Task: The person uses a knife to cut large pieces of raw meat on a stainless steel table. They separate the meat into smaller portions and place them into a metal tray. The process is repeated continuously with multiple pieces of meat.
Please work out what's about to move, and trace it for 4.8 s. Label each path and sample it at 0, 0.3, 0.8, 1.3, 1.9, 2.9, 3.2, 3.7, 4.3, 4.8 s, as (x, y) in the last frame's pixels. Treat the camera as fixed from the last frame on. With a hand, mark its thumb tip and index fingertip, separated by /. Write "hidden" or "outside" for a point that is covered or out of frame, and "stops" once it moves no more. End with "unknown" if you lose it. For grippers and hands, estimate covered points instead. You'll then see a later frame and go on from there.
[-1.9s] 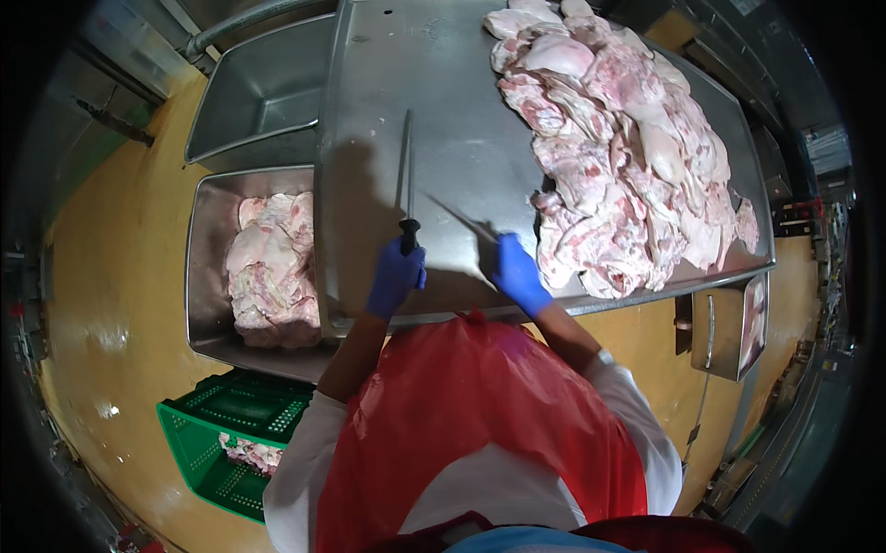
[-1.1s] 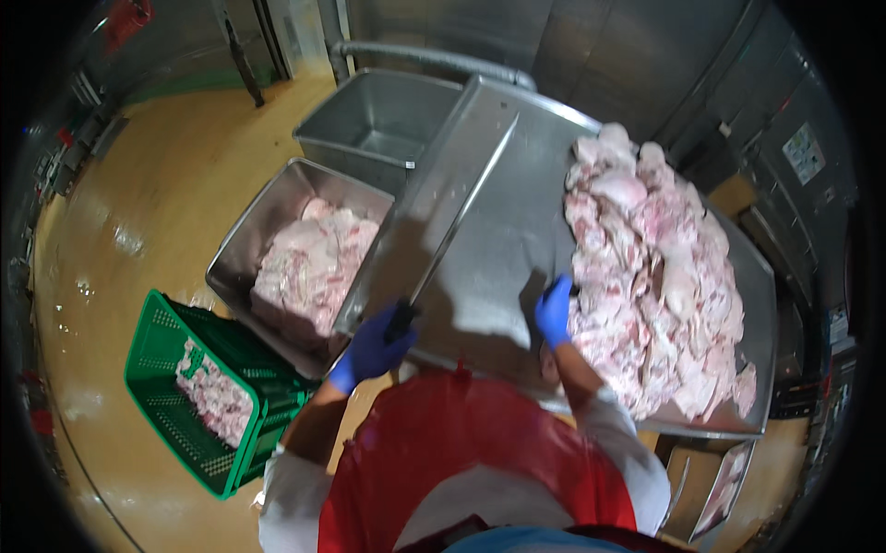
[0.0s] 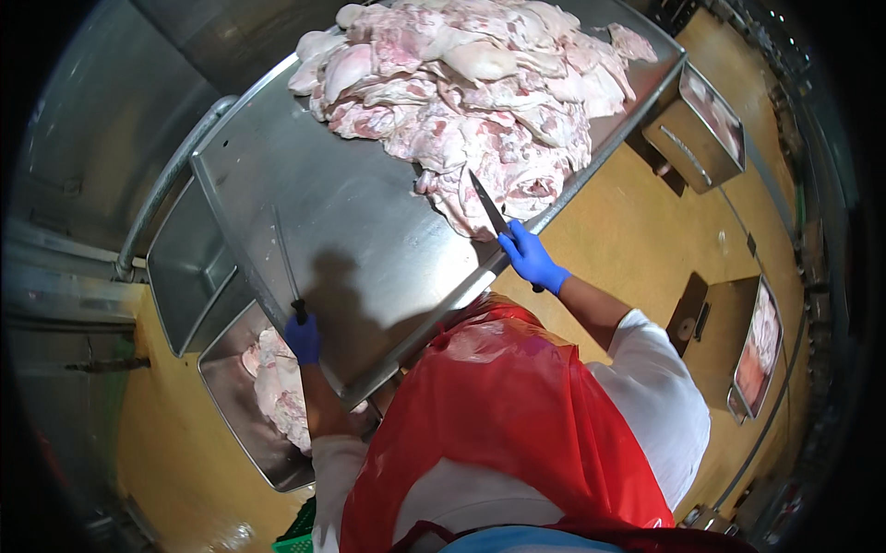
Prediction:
butcher knife: (497, 220) (547, 249) (551, 190) (471, 201) (451, 253) (408, 227) (366, 249) (434, 205) (423, 223) (375, 250)
slab of raw fatty meat: (442, 145) (442, 145) (433, 153) (390, 263) (406, 262) (402, 277) (399, 275) (395, 275) (402, 262) (407, 265)
left hand: (309, 315)/(302, 315) (369, 213)/(357, 199) (437, 185)/(439, 169) (437, 264)/(427, 252) (358, 255)/(358, 250) (350, 274)/(348, 269) (353, 266)/(349, 258) (371, 313)/(361, 305) (396, 278)/(388, 275) (381, 271)/(379, 269)
right hand: (502, 240)/(508, 239) (544, 267)/(547, 267) (550, 209)/(552, 209) (486, 218)/(485, 215) (482, 261)/(475, 253) (419, 214)/(397, 225) (369, 255)/(356, 261) (452, 182)/(427, 195) (453, 217)/(429, 211) (396, 239)/(366, 244)

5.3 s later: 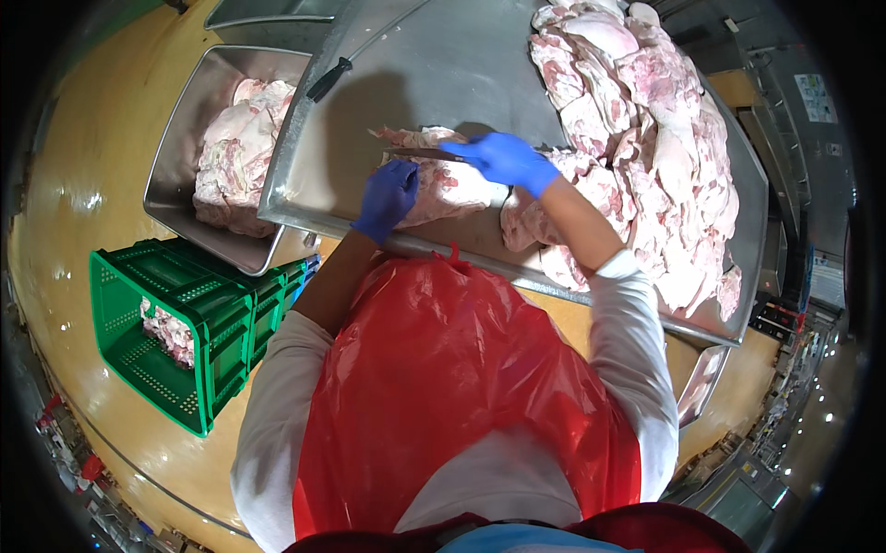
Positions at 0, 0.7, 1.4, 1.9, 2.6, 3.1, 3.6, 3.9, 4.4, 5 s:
butcher knife: (436, 153) (465, 174) (449, 183) (469, 188) (496, 194) (462, 203) (453, 175) (465, 195) (510, 223) (484, 212)
slab of raw fatty meat: (443, 180) (431, 178) (422, 186) (420, 179) (424, 183) (427, 184) (428, 179) (425, 192) (423, 183) (422, 179)
left hand: (415, 176)/(416, 170) (415, 196)/(417, 188) (399, 188)/(408, 172) (440, 156)/(449, 141) (346, 196)/(331, 170) (424, 171)/(424, 164) (440, 185)/(441, 179) (444, 176)/(445, 168) (199, 166)/(196, 149) (448, 197)/(442, 189)
right hand: (473, 159)/(439, 146) (501, 194)/(475, 170) (479, 192)/(454, 177) (415, 208)/(403, 192) (504, 212)/(502, 190) (477, 228)/(474, 206) (468, 189)/(461, 163) (487, 206)/(468, 190) (529, 236)/(518, 216) (496, 246)/(497, 217)

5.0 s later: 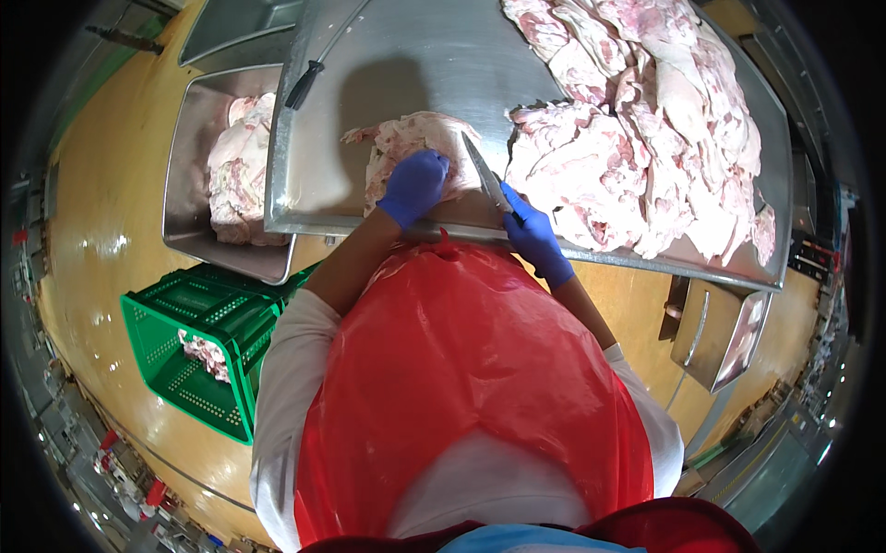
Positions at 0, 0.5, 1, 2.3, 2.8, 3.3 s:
butcher knife: (490, 184) (466, 200) (471, 207) (485, 173) (429, 138) (459, 188)
left hand: (449, 175)/(442, 167) (432, 172)/(435, 167) (400, 162)/(397, 154) (421, 131)/(415, 130) (415, 141)/(411, 139) (244, 155)/(241, 142)
right hand: (508, 217)/(504, 187) (486, 228)/(478, 202) (494, 224)/(478, 203) (512, 208)/(501, 178) (438, 158)/(437, 132) (484, 218)/(473, 189)

